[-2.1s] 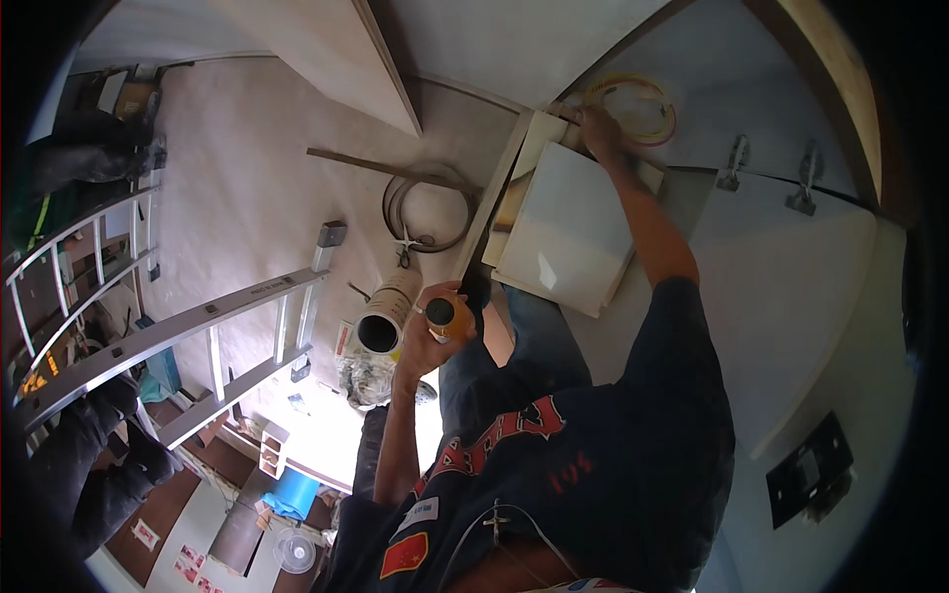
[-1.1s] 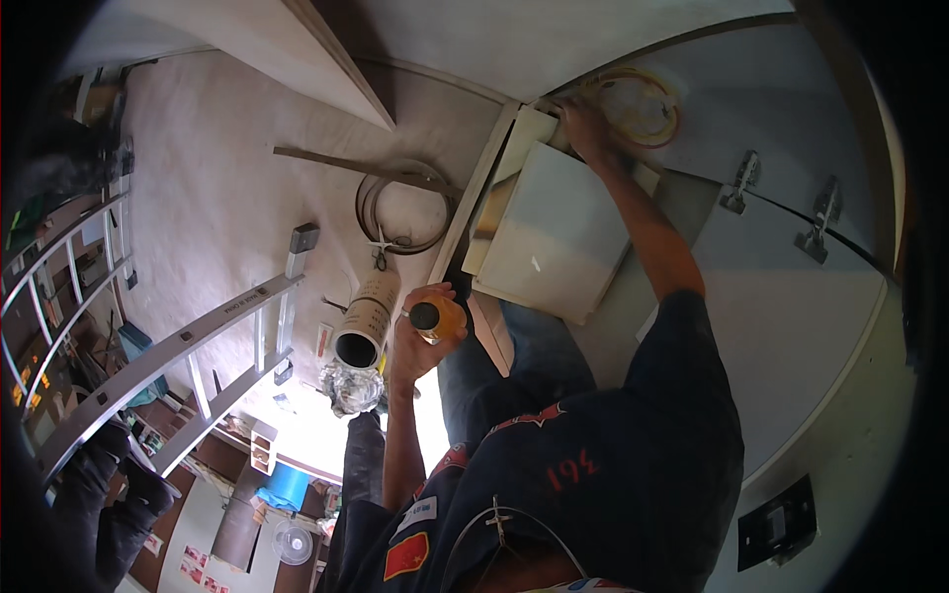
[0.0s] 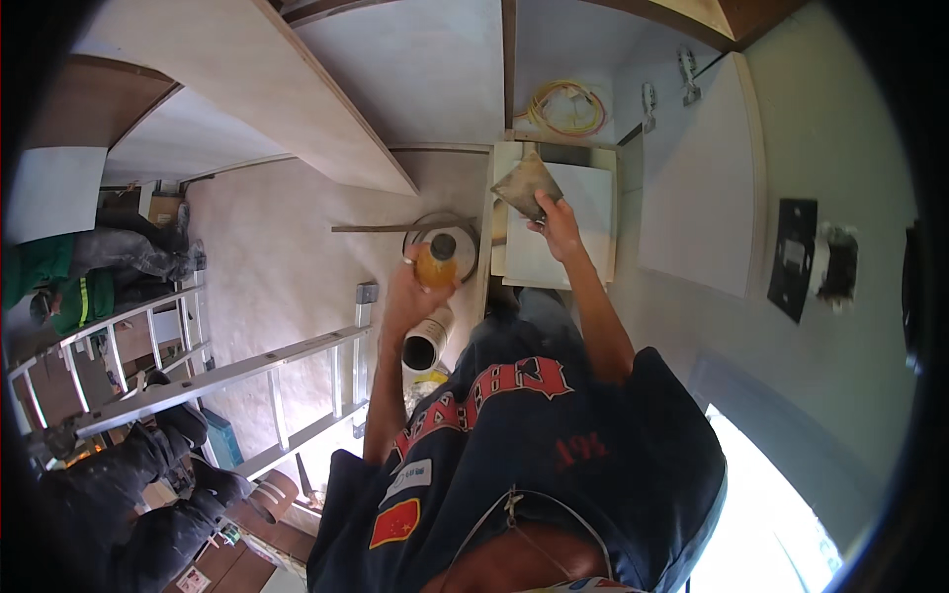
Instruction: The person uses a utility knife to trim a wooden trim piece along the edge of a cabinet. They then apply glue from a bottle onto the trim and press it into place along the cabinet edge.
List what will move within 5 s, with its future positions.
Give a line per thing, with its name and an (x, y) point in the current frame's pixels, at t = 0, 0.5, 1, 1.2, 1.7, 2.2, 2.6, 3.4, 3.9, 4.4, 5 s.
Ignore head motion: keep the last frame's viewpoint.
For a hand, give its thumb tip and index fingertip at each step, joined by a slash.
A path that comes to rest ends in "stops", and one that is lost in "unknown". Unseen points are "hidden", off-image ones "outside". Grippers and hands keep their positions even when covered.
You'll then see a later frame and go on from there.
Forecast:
plastic bottle of amber glue with black cap: (436, 264) (385, 271) (377, 253) (381, 242) (389, 229) (379, 225) (374, 224) (375, 223) (386, 232) (407, 242) (425, 260)
flat gray metal scraper: (526, 187) (473, 215) (454, 205) (463, 202) (471, 191) (457, 188) (451, 188) (448, 185) (448, 188) (449, 190) (542, 88)
left hand: (456, 280)/(436, 253) (395, 294)/(375, 262) (376, 280)/(360, 243) (374, 269)/(362, 229) (377, 253)/(373, 211) (365, 250)/(363, 206) (358, 249)/(356, 204) (361, 250)/(358, 206) (380, 263)/(370, 217) (414, 267)/(397, 226) (446, 283)/(424, 242)
right hand: (536, 192)/(531, 193) (485, 216)/(477, 210) (463, 202)/(455, 199) (470, 194)/(462, 195) (476, 179)/(468, 181) (460, 178)/(463, 177) (453, 178)/(445, 176) (451, 176)/(440, 173) (453, 175)/(444, 176) (454, 177)/(446, 176) (546, 97)/(547, 99)

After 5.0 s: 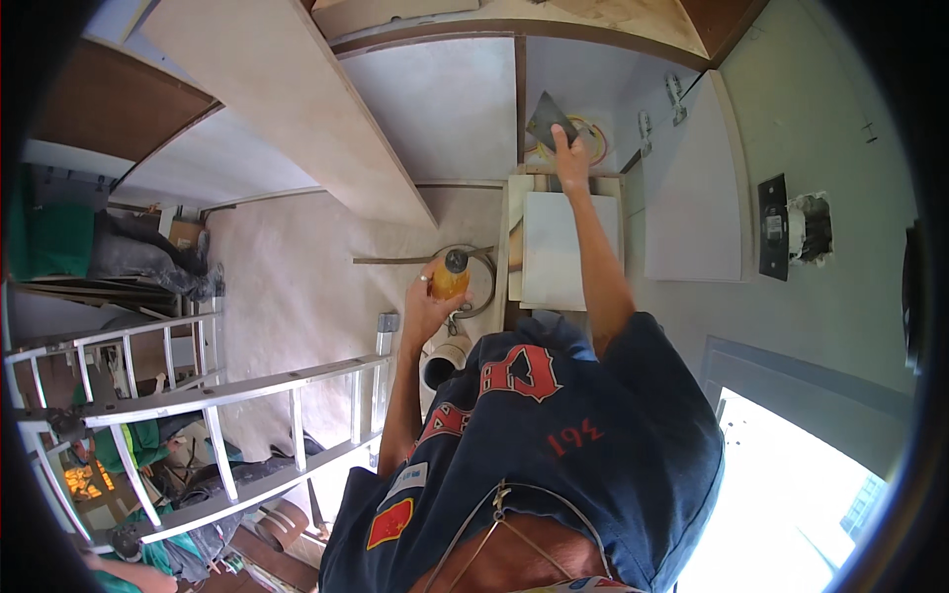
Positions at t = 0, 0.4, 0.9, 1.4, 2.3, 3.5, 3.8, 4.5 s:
plastic bottle of amber glue with black cap: (451, 276) (454, 296) (452, 289) (454, 291) (462, 285) (471, 286) stops
flat gray metal scraper: (550, 122) (532, 126) (527, 126) (528, 135) (530, 145) (521, 136) (523, 142) (520, 156)
left hand: (470, 297)/(450, 260) (470, 315)/(452, 279) (468, 309)/(451, 274) (468, 312)/(456, 275) (475, 306)/(464, 269) (489, 308)/(475, 270) (496, 305)/(485, 265) (491, 305)/(478, 266)
right hand: (555, 129)/(555, 132) (532, 133)/(537, 129) (528, 132)/(528, 122) (528, 137)/(529, 124) (531, 150)/(532, 137) (521, 146)/(519, 133) (530, 151)/(528, 142) (515, 157)/(517, 145)

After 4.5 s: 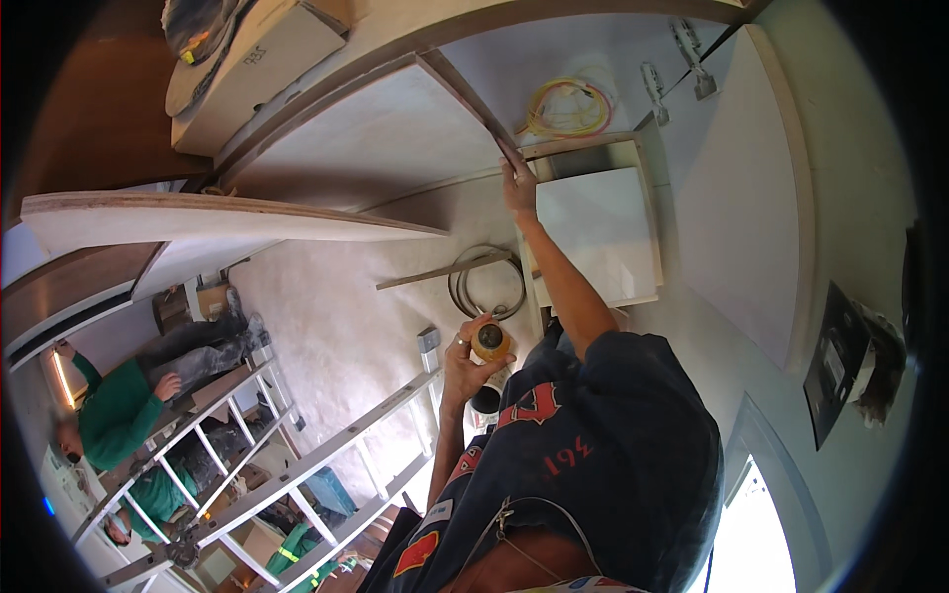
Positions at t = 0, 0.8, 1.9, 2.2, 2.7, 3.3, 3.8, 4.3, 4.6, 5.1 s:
plastic bottle of amber glue with black cap: (491, 341) (486, 340) (494, 342) (490, 345) (488, 353) (485, 352) (465, 311) (439, 275) (440, 270) (446, 268)
flat gray metal scraper: (509, 154) (509, 158) (519, 161) (517, 149) (507, 158) (510, 156) (536, 197) (527, 241) (517, 242) (508, 241)
left hand: (513, 359)/(491, 317) (507, 358)/(487, 317) (515, 359)/(494, 317) (513, 362)/(487, 318) (512, 370)/(486, 326) (511, 368)/(483, 325) (486, 326)/(456, 292) (441, 298)/(429, 256) stops
right hand: (503, 158)/(501, 141) (503, 162)/(503, 144) (515, 165)/(513, 151) (521, 155)/(517, 146) (500, 162)/(503, 145) (506, 161)/(504, 145) (551, 195)/(541, 192) (534, 233)/(521, 232) (524, 233)/(513, 233) (514, 234)/(503, 233)

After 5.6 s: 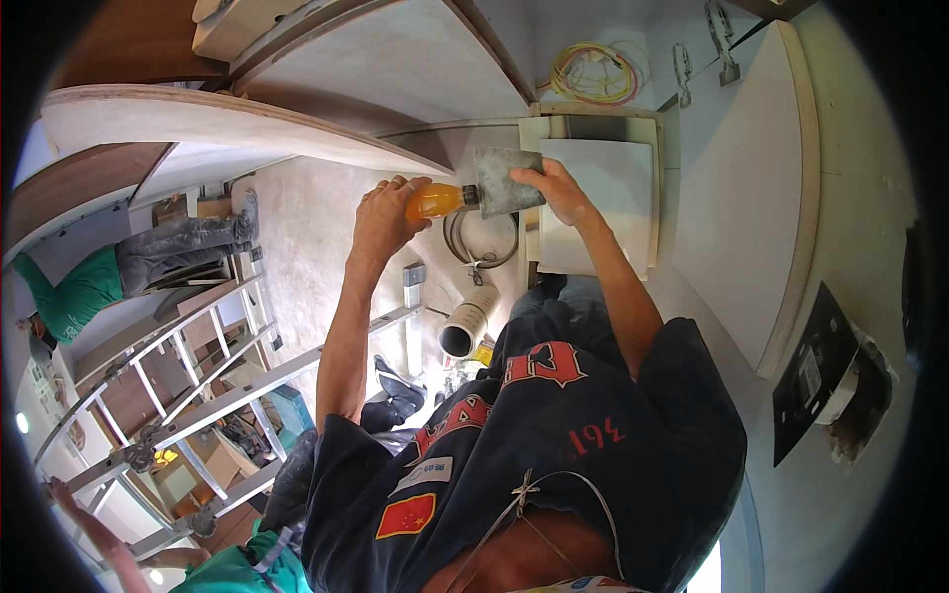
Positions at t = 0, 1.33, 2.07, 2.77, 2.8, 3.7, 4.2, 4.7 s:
plastic bottle of amber glue with black cap: (439, 200) (470, 207) (491, 213) (481, 230) (481, 230) (491, 239) stops
flat gray metal scraper: (507, 179) (524, 186) (553, 112) (524, 111) (522, 112) (535, 109) stops
left hand: (424, 223)/(427, 180) (458, 225)/(458, 190) (510, 227)/(494, 201) (500, 241)/(483, 211) (499, 241)/(483, 212) (513, 252)/(501, 223) stops
right hand: (514, 174)/(503, 170) (528, 177)/(521, 177) (554, 118)/(553, 110) (518, 114)/(528, 100) (515, 115)/(525, 99) (536, 116)/(533, 104) stops

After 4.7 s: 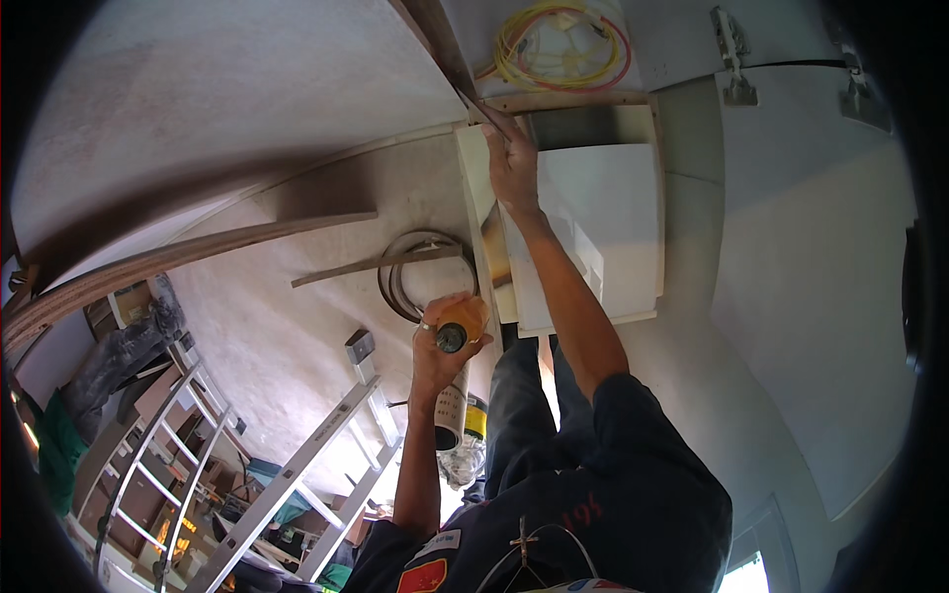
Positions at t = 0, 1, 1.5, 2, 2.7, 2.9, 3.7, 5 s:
right hand: (484, 125)/(479, 103) (479, 127)/(477, 104) (484, 131)/(484, 102) (483, 146)/(482, 116) (487, 124)/(480, 103) (496, 128)/(486, 108) stops

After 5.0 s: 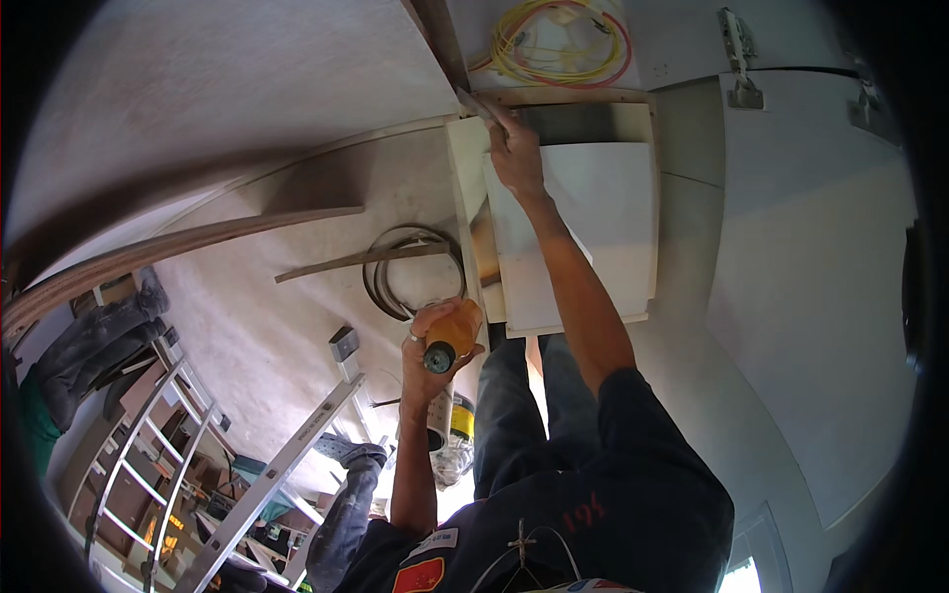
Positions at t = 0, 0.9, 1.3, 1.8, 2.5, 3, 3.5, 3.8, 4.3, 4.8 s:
plastic bottle of amber glue with black cap: (449, 339) (450, 341) (443, 333) (459, 333) (462, 335) (473, 337) (475, 336) (474, 336) (456, 328) (457, 332)
flat gray metal scraper: (476, 107) (488, 106) (481, 97) (480, 99) (478, 109) (465, 112) (463, 108) (456, 105) (503, 136) (565, 126)
left hand: (481, 351)/(450, 306) (483, 352)/(452, 308) (477, 346)/(445, 303) (489, 347)/(463, 304) (496, 349)/(464, 304) (507, 352)/(473, 306) (511, 350)/(475, 304) (509, 349)/(474, 304) (494, 340)/(457, 301) (491, 344)/(457, 301)
right hand: (490, 119)/(482, 97) (498, 117)/(490, 97) (494, 107)/(483, 86) (494, 107)/(486, 89) (480, 120)/(470, 92) (468, 124)/(461, 97) (469, 125)/(462, 94) (458, 120)/(453, 88) (516, 127)/(508, 119) (562, 103)/(564, 95)

